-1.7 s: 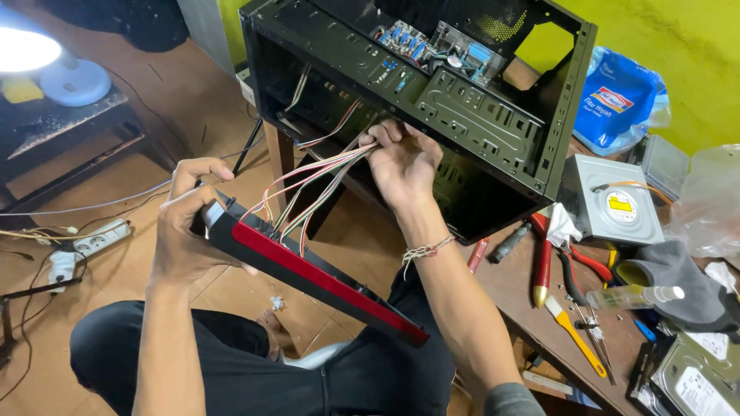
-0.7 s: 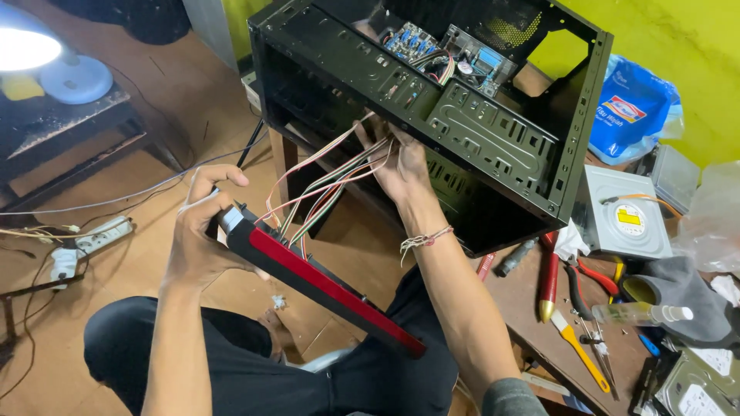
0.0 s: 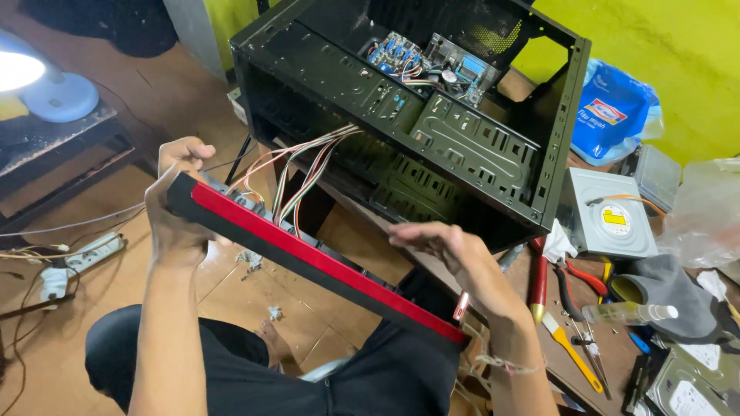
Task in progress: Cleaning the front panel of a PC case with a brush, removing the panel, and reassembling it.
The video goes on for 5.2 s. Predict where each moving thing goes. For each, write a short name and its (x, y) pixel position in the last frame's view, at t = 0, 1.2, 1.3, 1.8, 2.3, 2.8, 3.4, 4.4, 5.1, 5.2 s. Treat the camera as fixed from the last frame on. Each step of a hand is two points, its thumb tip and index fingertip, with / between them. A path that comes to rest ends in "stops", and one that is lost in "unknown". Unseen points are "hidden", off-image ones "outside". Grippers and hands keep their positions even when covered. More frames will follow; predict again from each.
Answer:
black front panel with red stripe: (314, 261) (359, 176) (362, 170) (376, 169) (371, 175) (373, 172) (382, 158) (367, 146) (392, 169) (389, 169)
black PC case: (410, 116) (410, 116) (410, 116) (410, 116) (410, 116) (410, 116) (410, 116) (410, 116) (430, 87) (426, 86)
bundle of multicolored wires: (303, 164) (383, 53) stops
left hand: (245, 242)/(205, 200) (220, 94)/(201, 75) (232, 90)/(212, 74) (247, 88)/(222, 87) (235, 87)/(199, 66) (237, 78)/(204, 56) (247, 71)/(236, 35) (229, 67)/(235, 67) (296, 62)/(286, 79) (297, 60)/(287, 78)
right hand: (457, 228)/(398, 232) (513, 253)/(554, 233) (519, 245)/(558, 224) (522, 244)/(559, 220) (514, 248)/(550, 226) (512, 250)/(549, 229) (515, 255)/(552, 228) (508, 245)/(538, 221) (475, 210)/(512, 191) (452, 209)/(515, 195)

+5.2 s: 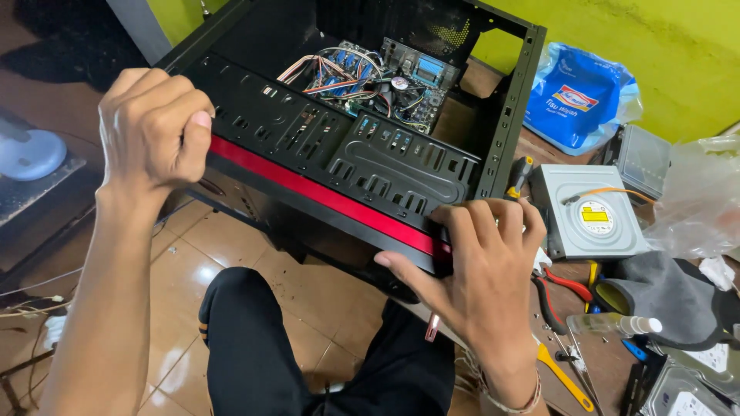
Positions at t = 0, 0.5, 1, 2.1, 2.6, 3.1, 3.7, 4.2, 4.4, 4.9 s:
black front panel with red stripe: (310, 214) (310, 216) (293, 207) (303, 197) (302, 201) (321, 196) (326, 216) (292, 204) (289, 203) (284, 222)
black PC case: (347, 116) (347, 111) (337, 123) (344, 127) (339, 124) (354, 126) (341, 132) (325, 132) (330, 130) (338, 142)
left hand: (196, 111)/(197, 128) (194, 109)/(200, 125) (161, 172)/(109, 145) (240, 223)/(199, 170) (240, 217)/(195, 174) (197, 188)/(192, 163) (185, 185)/(185, 166) (290, 248)/(272, 235) (287, 241)/(259, 218) (459, 225)/(422, 229)
right hand: (376, 254)/(446, 230) (376, 248)/(456, 241) (390, 289)/(493, 251) (399, 287)/(471, 256) (399, 284)/(472, 260) (316, 293)/(327, 276) (171, 158)/(193, 116) (303, 232)/(338, 182) (302, 225)/(342, 180) (466, 245)/(448, 234)

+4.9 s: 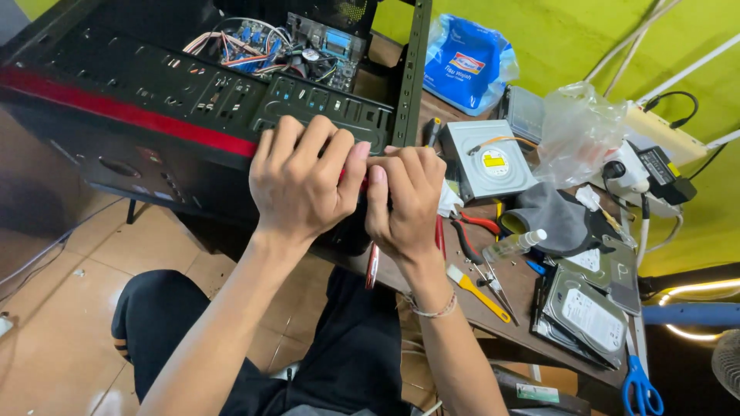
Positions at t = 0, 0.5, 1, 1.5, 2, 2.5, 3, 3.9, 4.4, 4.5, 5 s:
black front panel with red stripe: (197, 168) (203, 161) (200, 173) (202, 170) (188, 158) (220, 173) (219, 183) (230, 177) (235, 178) (230, 177) (222, 170)
black PC case: (243, 87) (249, 78) (241, 81) (238, 87) (235, 80) (261, 96) (254, 113) (266, 131) (261, 127) (261, 123) (253, 106)
left hand: (366, 147)/(337, 162) (361, 144)/(337, 161) (266, 87)/(241, 136) (122, 37)/(118, 101) (338, 121)/(314, 151) (431, 196)/(368, 162) (434, 216)/(374, 178) (353, 247)/(319, 234) (308, 252)/(322, 229) (311, 255)/(318, 229) (324, 250)/(325, 231)
right hand: (378, 172)/(363, 168) (378, 168)/(370, 175) (365, 142)/(376, 172) (361, 147)/(382, 178) (389, 164)/(374, 178) (428, 206)/(419, 183) (402, 237)/(403, 216) (362, 260)/(399, 203) (340, 251)/(384, 196) (342, 242)/(382, 191) (354, 234)/(376, 193)

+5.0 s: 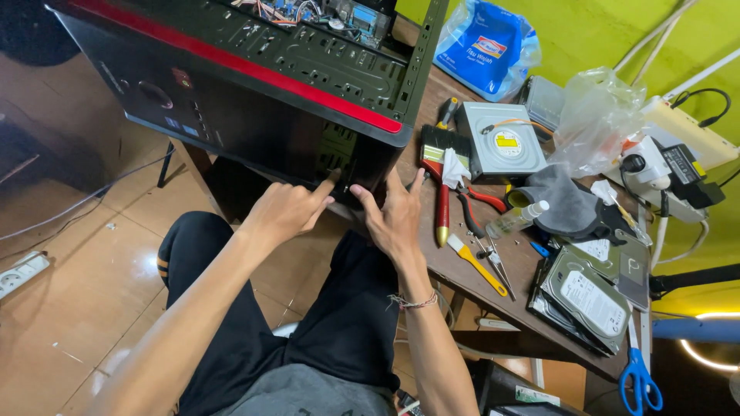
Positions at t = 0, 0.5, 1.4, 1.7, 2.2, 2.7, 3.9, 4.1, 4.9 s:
black front panel with red stripe: (237, 110) (238, 82) outside outside outside outside outside outside outside
black PC case: (272, 52) (261, 24) outside outside outside outside outside outside outside
left hand: (325, 201)/(329, 186) (334, 194)/(341, 174) outside outside outside outside outside outside outside
right hand: (354, 187)/(380, 149) (367, 179)/(396, 153) (305, 102)/(340, 96) (303, 16)/(351, 12) outside outside outside outside outside

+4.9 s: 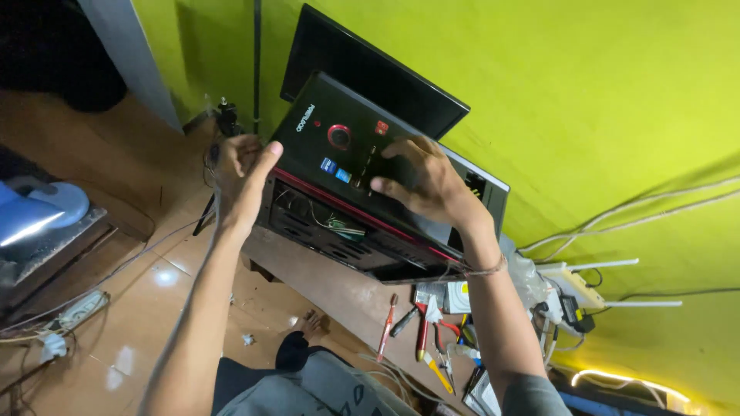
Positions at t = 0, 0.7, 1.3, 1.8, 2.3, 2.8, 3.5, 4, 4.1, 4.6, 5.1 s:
black front panel with red stripe: (387, 168) (390, 180) (388, 166) (394, 171) (392, 170) (396, 174) (398, 174) (395, 185) stops
wide paintbrush with red handle: (424, 318) (424, 318) (424, 318) (424, 318) (424, 318) (424, 318) (424, 318) (424, 318) (424, 318) (424, 318) (425, 302)
left hand: (282, 141)/(256, 137) (274, 146)/(270, 145) (287, 120)/(278, 97) (365, 169)/(358, 121) (335, 142)/(339, 101) (329, 147)/(332, 137) (262, 162)/(271, 161) (241, 209)/(253, 198) (263, 223)/(282, 201) (387, 324)/(389, 310) (427, 339)/(428, 332)
right hand: (371, 186)/(381, 156) (308, 71)/(326, 88) (381, 104)/(378, 96) (392, 170)/(401, 140) (388, 169)/(398, 142) (339, 158)/(339, 133) (244, 177)/(231, 163) (234, 218)/(258, 195) (285, 218)/(297, 210) (433, 343)/(410, 326) (423, 346)/(432, 341)

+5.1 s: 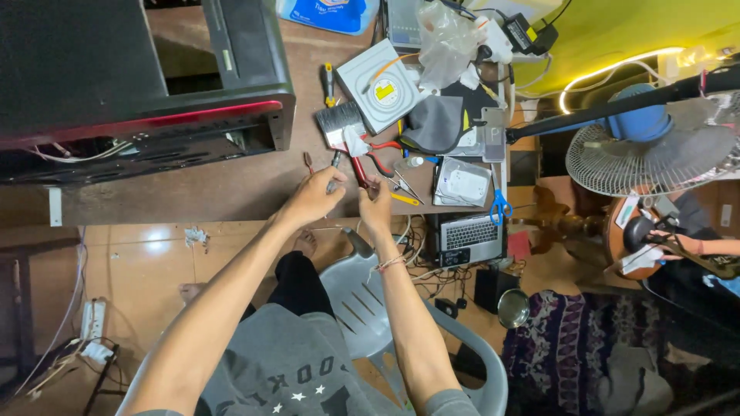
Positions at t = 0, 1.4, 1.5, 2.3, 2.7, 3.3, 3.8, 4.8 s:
black front panel with red stripe: (104, 58) (104, 58) (104, 58) (104, 58) (104, 58) (104, 58) (78, 8) (91, 8)
black PC case: (127, 98) (127, 98) (127, 98) (127, 98) (127, 98) (127, 98) (83, 62) (84, 54)
wide paintbrush with red handle: (345, 139) (346, 151) (346, 156) (353, 168) (270, 202) outside outside outside
left hand: (343, 189)/(345, 179) (350, 191)/(344, 175) (349, 192)/(345, 175) (340, 207)/(332, 188) (237, 249)/(244, 233) outside outside outside
right hand: (359, 189)/(369, 177) (335, 212)/(337, 197) (333, 213)/(334, 196) (331, 202)/(330, 188) (247, 242)/(251, 234) outside outside outside

